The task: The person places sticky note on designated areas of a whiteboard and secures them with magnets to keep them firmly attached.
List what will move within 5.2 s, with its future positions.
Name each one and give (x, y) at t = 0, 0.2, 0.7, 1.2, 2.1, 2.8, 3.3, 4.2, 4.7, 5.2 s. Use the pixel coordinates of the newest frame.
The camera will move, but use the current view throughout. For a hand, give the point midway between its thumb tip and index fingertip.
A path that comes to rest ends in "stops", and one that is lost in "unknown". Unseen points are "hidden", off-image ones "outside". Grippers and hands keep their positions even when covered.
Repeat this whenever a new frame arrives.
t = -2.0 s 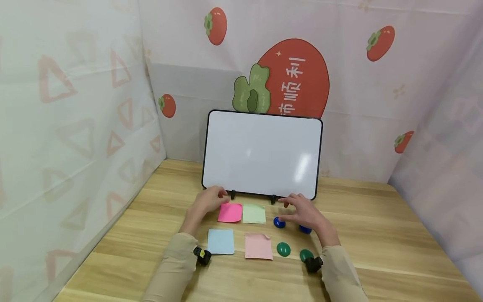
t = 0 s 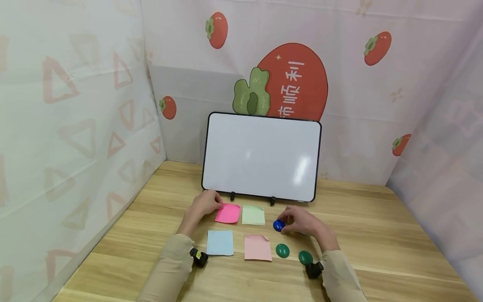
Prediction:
hot pink sticky note: (228, 214) (228, 212) (228, 208) (228, 199) (227, 178) (222, 169) stops
round blue magnet: (278, 225) (279, 225) (279, 224) (277, 217) (272, 206) (268, 206) (264, 199) (247, 186) (236, 179) (231, 169)
left hand: (222, 208) (221, 207) (220, 202) (220, 192) (219, 170) (214, 161) stops
right hand: (280, 227) (280, 227) (281, 225) (279, 220) (274, 210) (270, 208) (266, 202) (249, 188) (238, 180) (232, 171)

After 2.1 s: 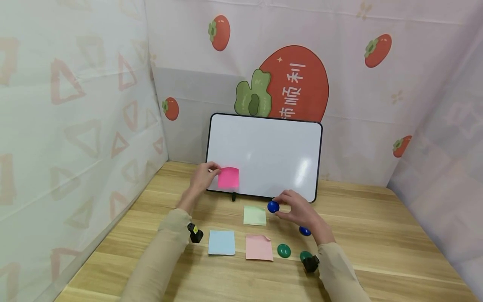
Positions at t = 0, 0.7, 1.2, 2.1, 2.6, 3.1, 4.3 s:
hot pink sticky note: (229, 178) (224, 169) stops
round blue magnet: (273, 206) (269, 206) (265, 199) (249, 186) (238, 179) (233, 169) (224, 161)
left hand: (220, 170) (216, 161) stops
right hand: (275, 210) (271, 208) (267, 202) (250, 188) (239, 180) (234, 171) (225, 162)

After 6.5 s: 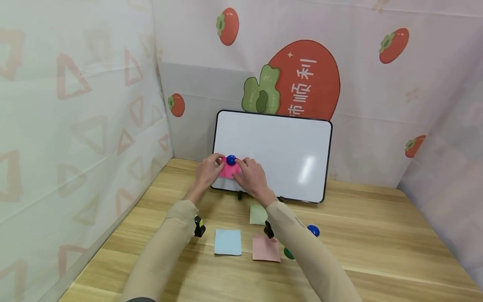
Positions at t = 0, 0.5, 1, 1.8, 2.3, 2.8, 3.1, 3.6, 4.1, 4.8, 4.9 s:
left hand: (225, 161) (227, 168) (230, 178) (233, 192) (233, 203) (230, 217) (229, 222) (226, 229) (225, 233) (220, 236) (220, 236)
right hand: (234, 168) (240, 177) (247, 185) (259, 201) (269, 213) (277, 226) (282, 233) (288, 245) (290, 253) stops

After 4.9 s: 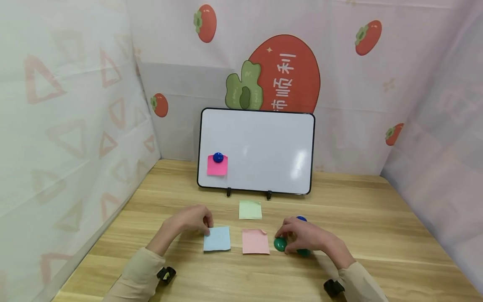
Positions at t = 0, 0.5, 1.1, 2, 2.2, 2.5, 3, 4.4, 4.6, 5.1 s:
light blue sticky note: (217, 239) (217, 239) (216, 238) (220, 228) (222, 223) (223, 217) (231, 199) (241, 175) (242, 172) (242, 169)
left hand: (208, 234) (207, 234) (209, 230) (216, 216) (218, 212) (219, 206) (225, 190) (237, 166) (236, 163) (236, 160)

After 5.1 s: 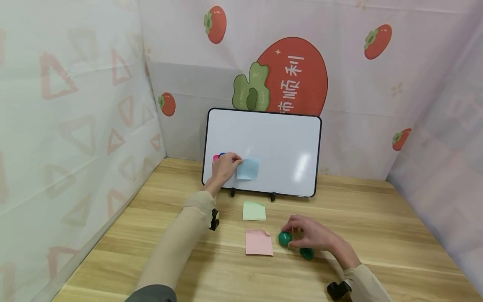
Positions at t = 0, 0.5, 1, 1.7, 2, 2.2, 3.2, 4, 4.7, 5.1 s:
round green magnet: (285, 238) (279, 227) (271, 204) (263, 186) (256, 178) (254, 175) (250, 161) stops
right hand: (286, 240) (280, 230) (272, 207) (264, 189) (258, 181) (256, 178) (250, 162) (250, 162) (251, 163) (250, 167)

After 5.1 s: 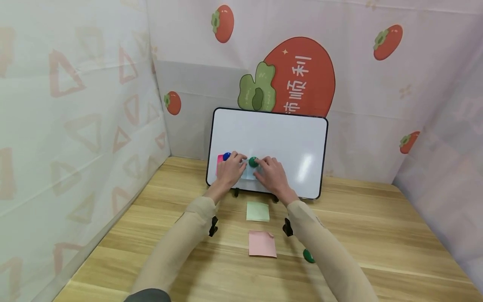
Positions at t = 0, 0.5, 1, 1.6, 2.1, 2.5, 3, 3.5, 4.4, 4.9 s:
left hand: (247, 162) (248, 171) (249, 181) (252, 196) (254, 207) (253, 216) (255, 227) (254, 232) stops
right hand: (255, 167) (256, 176) (262, 187) (270, 201) (276, 211) (281, 217) (287, 225) (292, 235) (302, 250) (306, 254)

